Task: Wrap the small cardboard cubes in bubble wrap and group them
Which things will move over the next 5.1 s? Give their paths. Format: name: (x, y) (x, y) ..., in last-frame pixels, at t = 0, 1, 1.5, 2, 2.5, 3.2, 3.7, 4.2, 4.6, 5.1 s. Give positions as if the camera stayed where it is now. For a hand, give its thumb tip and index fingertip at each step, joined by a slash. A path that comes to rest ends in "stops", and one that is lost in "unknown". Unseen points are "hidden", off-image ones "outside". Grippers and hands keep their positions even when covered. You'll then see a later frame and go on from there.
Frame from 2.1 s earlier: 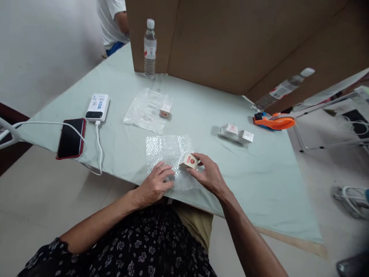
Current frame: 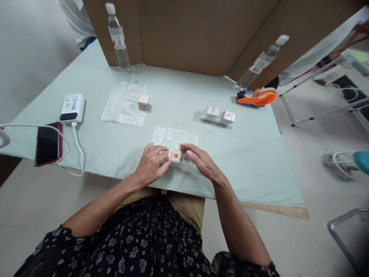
small cardboard cube: (175, 156) (175, 156) (172, 157) hidden hidden hidden hidden hidden hidden (179, 163)
left hand: (167, 160)/(168, 161) (173, 153)/(170, 155) (171, 152)/(169, 154) (154, 149)/(151, 144) (158, 151)/(153, 153) (169, 156)/(175, 157) (172, 157)/(174, 156) (171, 159)/(173, 159) (173, 159)/(175, 159) (174, 160)/(176, 160)
right hand: (186, 152)/(179, 147) (182, 156)/(184, 159) (178, 161)/(171, 157) (170, 159)/(169, 153) (169, 158)/(169, 155) (175, 165)/(171, 158) (196, 165)/(199, 160) (184, 159)/(188, 161) (182, 153)/(184, 159) (181, 155)/(178, 157)

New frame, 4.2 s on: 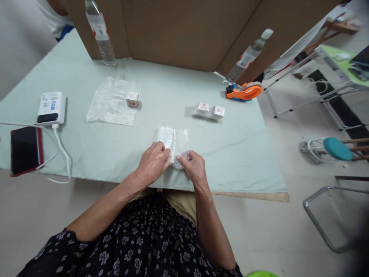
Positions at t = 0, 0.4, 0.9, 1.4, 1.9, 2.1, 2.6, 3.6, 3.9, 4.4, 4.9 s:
small cardboard cube: hidden hidden (172, 160) (166, 156) (170, 155) (172, 155) (171, 154) (167, 155) (168, 157) (165, 156) (165, 155)
bubble wrap sheet: (174, 147) (169, 145) (168, 146) (168, 146) (169, 148) (170, 147) (170, 148) (167, 153) (168, 156) (165, 155) (164, 154)
left hand: (164, 157)/(167, 156) (166, 157)/(168, 157) (167, 157)/(169, 158) (169, 157)/(167, 143) (168, 155)/(170, 144) (168, 155)/(175, 145) (168, 155)/(172, 151) (167, 153)/(164, 140) (165, 154)/(168, 147) stops
right hand: (177, 156)/(181, 158) (174, 150)/(177, 156) (174, 153)/(171, 154) (173, 159)/(168, 155) (181, 139)/(169, 134) (171, 136)/(169, 139) (173, 134)/(177, 129) (170, 148)/(167, 147) (169, 156)/(165, 154) (169, 158)/(164, 156) (169, 153)/(164, 149)

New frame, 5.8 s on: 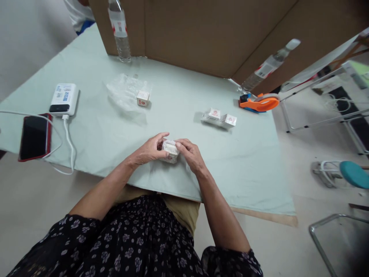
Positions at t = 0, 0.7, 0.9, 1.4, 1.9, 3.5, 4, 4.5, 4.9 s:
small cardboard cube: (170, 150) (169, 151) (170, 151) (170, 151) (171, 152) (231, 142) (230, 138) stops
bubble wrap sheet: (170, 150) (169, 150) (170, 150) (170, 149) (171, 150) (230, 142) (228, 138) stops
left hand: (169, 154)/(170, 134) (170, 151)/(172, 135) (170, 150)/(173, 135) (171, 149)/(174, 136) (171, 148)/(173, 136) (230, 135)/(226, 129) (216, 151)/(219, 140) (126, 124)/(134, 119) (129, 119)/(133, 121)

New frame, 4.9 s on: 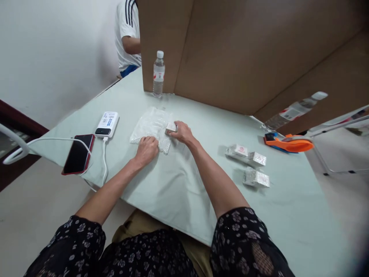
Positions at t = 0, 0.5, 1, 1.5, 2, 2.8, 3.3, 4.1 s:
small cardboard cube: (171, 129) (201, 170) (203, 184) (198, 184) (200, 184) (200, 189) (192, 187) hidden
bubble wrap sheet: (153, 129) (188, 175) (195, 181) (199, 181) (202, 174) (200, 177) (195, 173) (203, 173)
left hand: (156, 147)/(159, 149) (191, 205)/(195, 206) (175, 208)/(182, 206) (186, 198)/(188, 201) (195, 180)/(194, 169) (196, 181)/(191, 182) (181, 172)/(178, 166) (189, 178)/(187, 178)
right hand: (172, 134)/(174, 125) (197, 174)/(199, 162) (200, 189)/(202, 178) (195, 188)/(197, 175) (209, 185)/(210, 189) (213, 186)/(212, 186) (196, 192)/(191, 185) (194, 191)/(191, 186)

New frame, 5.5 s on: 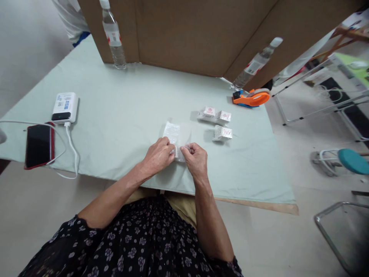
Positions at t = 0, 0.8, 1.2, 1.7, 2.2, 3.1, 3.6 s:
small cardboard cube: (176, 153) (169, 151) (170, 149) (171, 149) (172, 149) (173, 147) (170, 148)
bubble wrap sheet: (176, 141) (169, 137) (170, 137) (172, 141) (171, 139) (172, 140) (171, 147)
left hand: (171, 153)/(172, 152) (170, 152)/(169, 141) (172, 151)/(170, 138) (168, 151)/(170, 137) (169, 151)/(173, 137) (170, 151)/(177, 145) (168, 149)/(167, 139)
right hand: (181, 147)/(183, 151) (175, 152)/(167, 153) (175, 148)/(168, 150) (182, 142)/(180, 142) (175, 146)/(170, 146) (169, 128)/(172, 130) (171, 140)/(172, 146)

